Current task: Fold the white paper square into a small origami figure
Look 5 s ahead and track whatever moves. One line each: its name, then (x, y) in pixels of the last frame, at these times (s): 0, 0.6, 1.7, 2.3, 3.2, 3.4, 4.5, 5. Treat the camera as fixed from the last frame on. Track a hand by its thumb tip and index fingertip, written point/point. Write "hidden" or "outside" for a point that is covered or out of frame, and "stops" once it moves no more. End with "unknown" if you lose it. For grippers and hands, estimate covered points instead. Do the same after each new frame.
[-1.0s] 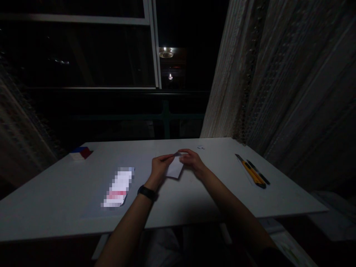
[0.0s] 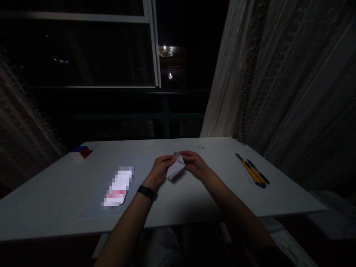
folded white paper: (176, 166) (176, 168) (176, 168) (176, 167) (175, 172) (174, 172) (172, 176) (172, 175)
right hand: (182, 158)/(179, 153) (182, 159)/(178, 155) (183, 161)/(181, 160) (179, 162)/(182, 156) (177, 165)/(181, 166) (178, 165)/(182, 167) (179, 171)/(183, 171) (179, 172)/(182, 171)

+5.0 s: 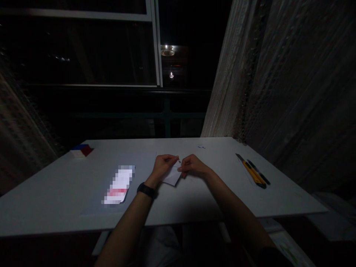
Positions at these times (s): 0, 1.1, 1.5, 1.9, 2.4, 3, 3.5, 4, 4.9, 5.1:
folded white paper: (172, 174) (178, 170) (179, 172) (179, 172) (177, 167) (178, 172) (180, 168) (179, 158) (180, 162) (181, 160)
left hand: (179, 158)/(179, 160) (178, 159)/(179, 159) (179, 160)/(179, 160) (181, 163)/(178, 160) (179, 159)/(177, 158) (178, 158)/(177, 161) (179, 158)/(177, 157) (177, 157)/(172, 152) (177, 157)/(179, 157) (180, 158)/(181, 160)
right hand: (179, 171)/(183, 170) (180, 161)/(182, 162) (179, 158)/(182, 159) (178, 159)/(181, 159) (179, 158)/(183, 161) (178, 162)/(181, 165) (179, 158)/(181, 161) (183, 157)/(185, 152) (186, 158)/(185, 157) (185, 158)/(184, 158)

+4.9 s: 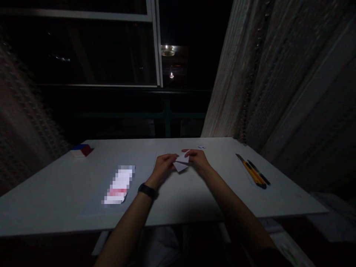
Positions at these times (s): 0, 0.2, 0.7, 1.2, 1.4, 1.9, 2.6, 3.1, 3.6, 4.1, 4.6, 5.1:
left hand: (178, 157)/(179, 157) (180, 158)/(181, 160) (179, 158)/(180, 160) (180, 160)/(180, 158) (179, 159)/(179, 159) (180, 159)/(180, 159) (181, 163)/(178, 158) (182, 164)/(181, 160) (181, 160)/(181, 158) (181, 160)/(181, 157) (178, 158)/(177, 155) (178, 160)/(178, 157)
right hand: (186, 158)/(186, 157) (186, 158)/(185, 158) (185, 157)/(185, 152) (181, 159)/(181, 158) (181, 160)/(180, 158) (181, 161)/(179, 158) (185, 161)/(186, 150) (183, 164)/(182, 157) (182, 160)/(183, 154) (182, 160)/(183, 153) (189, 153)/(185, 148) (186, 158)/(182, 151)

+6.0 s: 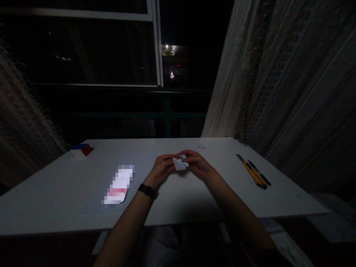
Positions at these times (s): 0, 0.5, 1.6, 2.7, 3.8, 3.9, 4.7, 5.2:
folded white paper: (180, 162) (180, 163) (178, 161) (178, 164) (175, 157) (174, 157) (177, 158) (177, 156)
right hand: (185, 162)/(181, 155) (184, 162)/(182, 158) (179, 159)/(181, 152) (178, 159)/(179, 160) (181, 161)/(177, 152) (178, 164)/(177, 155) (178, 158)/(179, 154) (179, 156)/(179, 152)

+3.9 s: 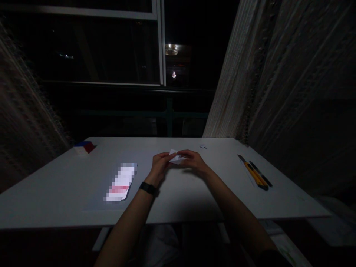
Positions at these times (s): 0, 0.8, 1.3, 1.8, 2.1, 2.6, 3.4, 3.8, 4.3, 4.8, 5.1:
folded white paper: (176, 156) (179, 157) (179, 156) (179, 156) (177, 157) (177, 161) (177, 157) (179, 161) (179, 164) stops
left hand: (176, 155)/(175, 155) (177, 154)/(177, 151) (179, 154)/(178, 153) (178, 155)/(178, 154) (181, 157)/(178, 157) (183, 160)/(180, 161) (176, 153)/(176, 154) (180, 156)/(178, 158) (182, 159)/(179, 157) stops
right hand: (181, 164)/(179, 154) (180, 157)/(180, 153) (181, 155)/(181, 152) (182, 156)/(184, 155) (180, 158)/(182, 157) (179, 158)/(180, 158) (179, 158)/(181, 159) (181, 161)/(184, 160) (180, 162)/(182, 163) (180, 161)/(181, 161) (179, 162)/(180, 160)

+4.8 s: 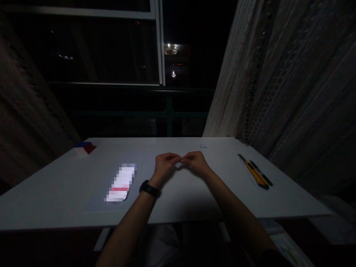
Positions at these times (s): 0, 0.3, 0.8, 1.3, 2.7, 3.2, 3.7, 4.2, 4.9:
folded white paper: (179, 163) (178, 163) (178, 160) (179, 161) (185, 156) (184, 158) (185, 161) (180, 159) (180, 161)
right hand: (180, 161)/(181, 161) (179, 162)/(180, 160) (182, 159)/(182, 155) (180, 163)/(179, 152) (183, 156)/(186, 149) (183, 157)/(185, 152) (182, 155)/(184, 157) (181, 159)/(182, 159) (180, 159)/(183, 162)

